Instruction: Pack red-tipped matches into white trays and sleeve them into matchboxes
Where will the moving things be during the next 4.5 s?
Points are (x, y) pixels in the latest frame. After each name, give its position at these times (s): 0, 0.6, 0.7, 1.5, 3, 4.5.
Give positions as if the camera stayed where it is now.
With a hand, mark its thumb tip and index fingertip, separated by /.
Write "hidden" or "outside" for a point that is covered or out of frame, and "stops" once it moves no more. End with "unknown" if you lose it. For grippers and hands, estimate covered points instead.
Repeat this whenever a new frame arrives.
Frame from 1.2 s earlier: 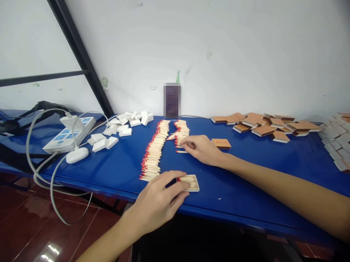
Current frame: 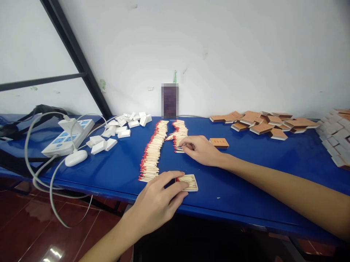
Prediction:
small bunch of red-tipped matches: (179, 149) (179, 149) (179, 150) (180, 150) (183, 158) (184, 180)
left hand: (183, 192)/(189, 187) (183, 192)/(189, 187) (183, 192)/(189, 187) (183, 192)/(189, 187) (183, 192)/(190, 181) (183, 191)/(182, 161)
right hand: (185, 147)/(181, 151) (185, 148)/(183, 152) (185, 148)/(183, 152) (185, 148)/(182, 151) (180, 159)/(185, 160) (189, 181)/(198, 188)

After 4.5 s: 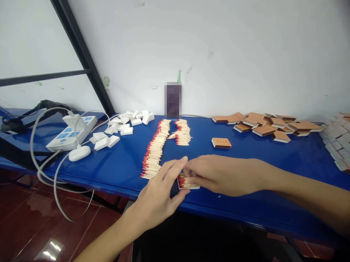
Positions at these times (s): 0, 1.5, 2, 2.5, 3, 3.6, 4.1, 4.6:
left hand: (185, 189)/(185, 159) (185, 189)/(188, 174) (189, 190)/(184, 177) (187, 187)/(185, 185) (186, 185)/(186, 185) (187, 186)/(190, 184) (186, 186)/(190, 181) (186, 184)/(190, 181)
right hand: (191, 179)/(199, 186) (195, 182)/(198, 187) (197, 177)/(194, 174) (200, 189)/(190, 181) (202, 187)/(188, 185) (200, 188)/(189, 183) stops

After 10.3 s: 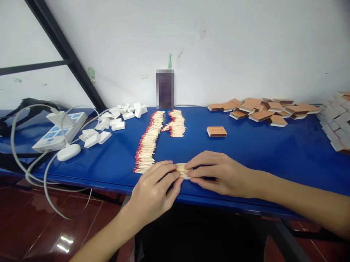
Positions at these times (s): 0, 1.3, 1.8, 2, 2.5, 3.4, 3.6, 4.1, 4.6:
white tray filled with matches: (183, 171) (183, 171) (183, 171) (183, 171) (183, 172) (185, 180) hidden hidden hidden
orange matchbox sleeve: (217, 131) (217, 131) (217, 131) (217, 131) (211, 148) (195, 177) (192, 180) (192, 181) outside
left hand: (179, 180)/(183, 175) (180, 179)/(183, 175) (180, 178)/(183, 175) (179, 178)/(182, 172) (178, 178)/(180, 160) (186, 190)/(185, 167) (191, 199)/(178, 179) (190, 196)/(180, 185) (171, 182)/(164, 193)
right hand: (194, 180)/(187, 178) (193, 180)/(185, 174) (193, 180)/(186, 174) (199, 170)/(194, 164) (212, 154)/(202, 145) (198, 187)/(189, 174) (195, 192)/(186, 182) (194, 190)/(187, 183) outside

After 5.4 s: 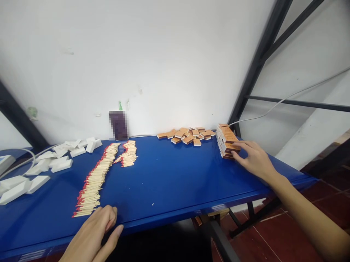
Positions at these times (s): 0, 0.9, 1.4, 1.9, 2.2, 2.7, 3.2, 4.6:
empty white tray: hidden (64, 162) (74, 168) (135, 204) stops
orange matchbox sleeve: hidden (177, 143) (171, 150) (161, 168) (161, 164) stops
left hand: (118, 228)/(110, 235) (75, 169)/(77, 170) (79, 176)/(86, 174) (137, 215)/(145, 210) (138, 227)/(143, 218) (136, 226)/(138, 222) (134, 221)/(136, 223) (140, 226)/(140, 224)
right hand: (233, 151)/(231, 146) (176, 146)/(171, 144) (177, 156)/(169, 156) (165, 167)/(154, 169) (123, 162)/(122, 156) (123, 158)/(125, 157) (131, 166)/(132, 168) (131, 173)/(132, 171)

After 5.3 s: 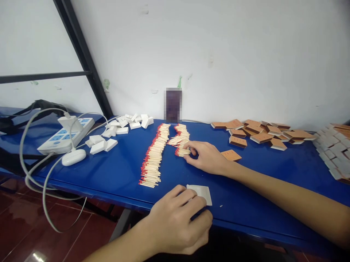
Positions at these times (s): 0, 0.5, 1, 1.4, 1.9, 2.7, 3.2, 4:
small bunch of red-tipped matches: (183, 152) (183, 156) (183, 157) (183, 158) stops
right hand: (187, 156)/(189, 155) (187, 158)/(184, 153) (187, 159)/(182, 159) (191, 158)/(183, 158) (187, 157)/(186, 159) (188, 158)/(186, 160) (188, 159)/(183, 161) (189, 160)/(186, 162)

